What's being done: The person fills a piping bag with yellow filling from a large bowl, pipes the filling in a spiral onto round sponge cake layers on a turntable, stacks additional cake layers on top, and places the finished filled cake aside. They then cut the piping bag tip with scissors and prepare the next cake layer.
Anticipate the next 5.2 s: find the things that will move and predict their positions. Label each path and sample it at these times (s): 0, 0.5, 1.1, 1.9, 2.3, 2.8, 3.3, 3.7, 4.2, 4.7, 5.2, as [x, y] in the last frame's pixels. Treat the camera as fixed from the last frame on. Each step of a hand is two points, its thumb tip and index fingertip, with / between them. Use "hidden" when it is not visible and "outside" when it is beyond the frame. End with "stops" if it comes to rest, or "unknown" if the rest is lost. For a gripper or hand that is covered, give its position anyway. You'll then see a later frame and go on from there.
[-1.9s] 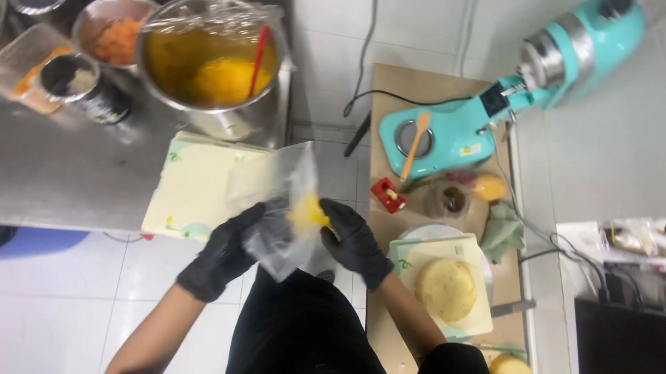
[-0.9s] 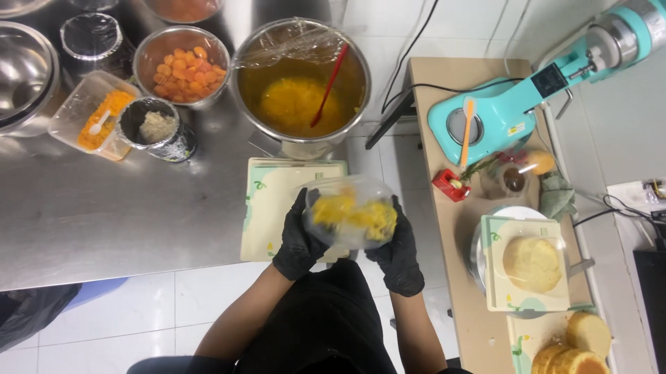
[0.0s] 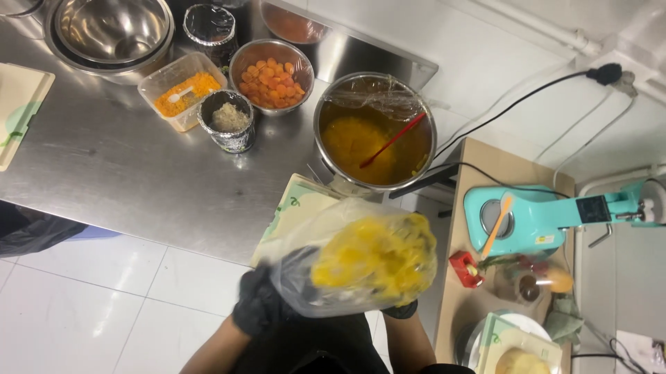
clear piping bag with yellow filling: [352, 258] [293, 222] [294, 182] [305, 149] [302, 160] [319, 167] [347, 169] [335, 174] [317, 180] [313, 173] [309, 172]
red spatula: [393, 141] [393, 141] [374, 94] [348, 92] [348, 102] [428, 76] [440, 147] [399, 169] [435, 128] [343, 117] [353, 121]
left hand: [282, 231]/[326, 228] [263, 208]/[294, 187] [300, 176]/[299, 150] [311, 138]/[315, 121] [314, 158]/[314, 132] [337, 168]/[336, 136] [355, 175]/[354, 138] [348, 182]/[344, 151] [313, 172]/[318, 154] [264, 153]/[307, 142] [280, 150]/[302, 145]
right hand: [371, 219]/[325, 210] [360, 175]/[344, 197] [382, 89]/[384, 90] [355, 102]/[352, 100] [359, 102]/[356, 109] [491, 85]/[472, 74] [474, 157]/[460, 146] [433, 174]/[447, 162] [520, 150]/[492, 120] [352, 122]/[357, 122] [369, 122]/[367, 130]

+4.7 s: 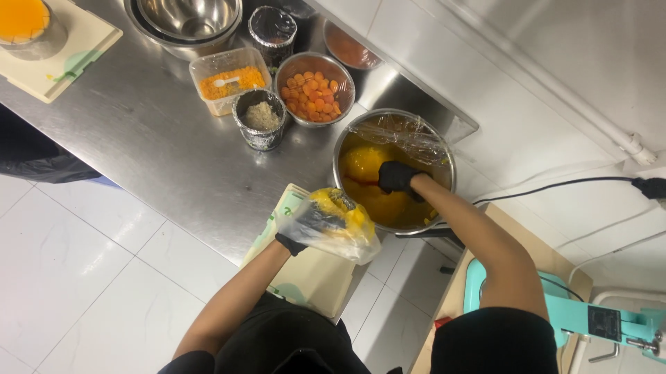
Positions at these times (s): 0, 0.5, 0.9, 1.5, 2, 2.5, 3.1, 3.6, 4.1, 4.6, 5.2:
clear piping bag with yellow filling: [333, 223] [330, 222] [329, 216] [361, 208] [332, 210] [334, 221] [279, 223] [351, 321] outside outside outside
red spatula: [375, 183] [381, 185] [433, 176] [411, 216] [421, 214] [399, 211] stops
left hand: [294, 195]/[335, 193] [308, 196]/[330, 197] [328, 211]/[341, 193] [386, 233]/[394, 198] [372, 221]/[372, 202] [321, 245]/[350, 184] [257, 200]/[295, 186] [348, 292]/[374, 291] outside outside outside
right hand: [382, 189]/[388, 190] [395, 188]/[392, 195] [483, 194]/[470, 189] [431, 239]/[442, 236] [524, 276]/[505, 207] [423, 200]/[428, 170] [377, 248]/[411, 222] [412, 347]/[392, 318] outside outside outside

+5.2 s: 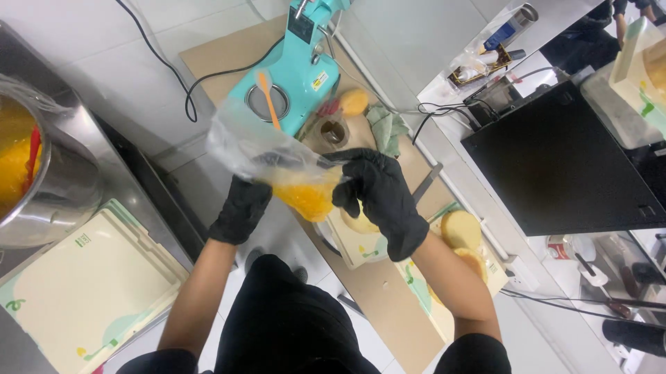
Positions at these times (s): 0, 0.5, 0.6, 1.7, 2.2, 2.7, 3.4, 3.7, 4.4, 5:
clear piping bag with yellow filling: [291, 175] [347, 110] [355, 101] [366, 129] [353, 155] [394, 200] [366, 195] [370, 196] [348, 178] [326, 162]
round cake turntable: [343, 229] [343, 229] [343, 229] [343, 229] [343, 229] [343, 229] [343, 229] [317, 193] [319, 198] [316, 199]
square cream cake board with green print: [362, 235] [362, 235] [362, 235] [362, 235] [362, 235] [362, 235] [362, 235] [316, 169] stops
round sponge cake layer: [359, 220] [359, 220] [359, 220] [359, 220] [359, 220] [359, 220] [359, 220] [319, 183] stops
left hand: [274, 198]/[272, 163] [337, 79]/[347, 71] [347, 84]/[362, 73] [386, 155]/[391, 158] [364, 145]/[387, 151] [309, 95]/[314, 101] [352, 211]/[365, 196] [273, 214]/[270, 218] [258, 179]/[265, 183] [249, 139]/[272, 161]
right hand: [355, 172]/[330, 161] [381, 126]/[379, 116] [382, 109]/[381, 107] [358, 130]/[363, 119] [356, 148]/[352, 146] [446, 214]/[427, 216] [400, 207]/[393, 189] [417, 213]/[399, 203] [388, 191]/[363, 189] [356, 162]/[334, 169]

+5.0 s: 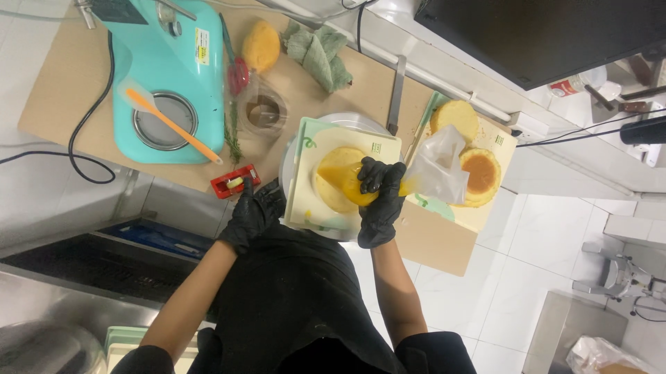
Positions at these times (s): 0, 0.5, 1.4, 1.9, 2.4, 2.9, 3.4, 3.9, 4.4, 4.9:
clear piping bag with yellow filling: [366, 184] [364, 183] [374, 180] [372, 186] [370, 190] [364, 183] [372, 183] [381, 188] [378, 194] [376, 194]
round sponge cake layer: [344, 180] [347, 172] [357, 170] [356, 177] [349, 180] [344, 171] [351, 165] [358, 169] [354, 178] [346, 173]
left hand: [246, 177]/[283, 181] [244, 179]/[282, 186] [266, 193]/[296, 210] [253, 184]/[288, 192] [242, 180]/[274, 182] [233, 174]/[275, 174] [235, 172]/[273, 172] [244, 174]/[279, 178] [257, 180]/[295, 185] [261, 184]/[297, 194]
right hand: [401, 168]/[379, 185] [398, 165]/[378, 184] [412, 158]/[393, 180] [411, 165]/[392, 186] [403, 166]/[384, 181] [395, 156]/[380, 170] [402, 155]/[391, 165] [411, 161]/[404, 169] [403, 167]/[396, 176] [396, 165]/[391, 169]

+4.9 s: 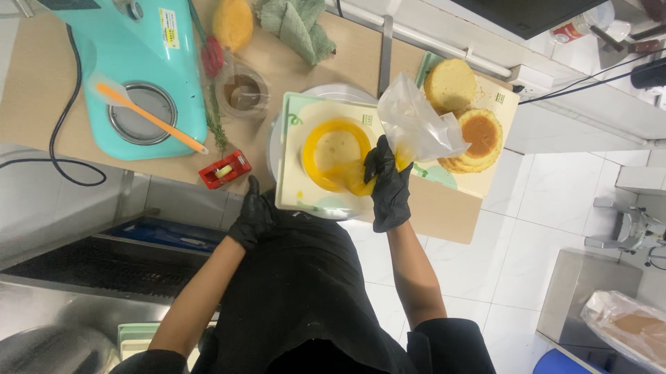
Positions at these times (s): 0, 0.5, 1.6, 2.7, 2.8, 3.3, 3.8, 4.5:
clear piping bag with yellow filling: [367, 175] [374, 164] [419, 156] [374, 139] [370, 141] [367, 151] [370, 156] [396, 143]
round sponge cake layer: [338, 155] [341, 140] [348, 151] [351, 157] [351, 158] [343, 151] [338, 144] [344, 140]
left hand: [252, 176]/[291, 182] [251, 165]/[292, 174] [269, 185]/[299, 194] [252, 178]/[287, 182] [264, 182]/[300, 191] [249, 173]/[282, 177] [229, 160]/[272, 157] [257, 173]/[285, 178]
right hand: [386, 142]/[380, 147] [397, 130]/[391, 133] [455, 152]/[451, 134] [410, 118]/[387, 135] [404, 120]/[382, 139] [395, 125]/[378, 143] [399, 130]/[381, 147] [419, 126]/[410, 129]

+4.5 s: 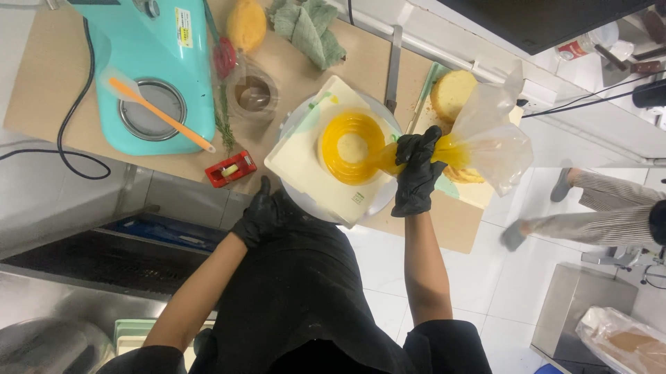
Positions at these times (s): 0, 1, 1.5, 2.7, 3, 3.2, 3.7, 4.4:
clear piping bag with yellow filling: [406, 156] [398, 150] [401, 165] [433, 142] [446, 155] [426, 153] [425, 143] [443, 153]
round sponge cake layer: [352, 148] [354, 162] [348, 162] [347, 150] [347, 149] [352, 149] [360, 151] [360, 160]
left hand: [264, 176]/[291, 183] [256, 174]/[296, 186] [247, 170]/[290, 183] [248, 170]/[291, 182] [244, 173]/[284, 180] [268, 183]/[291, 191] [244, 171]/[284, 178] [244, 172]/[279, 177]
right hand: [430, 141]/[420, 143] [408, 135]/[393, 139] [404, 155]/[390, 155] [491, 121]/[460, 134] [519, 148]/[481, 156] [452, 131]/[434, 140] [429, 125]/[428, 109] [511, 135]/[476, 156]

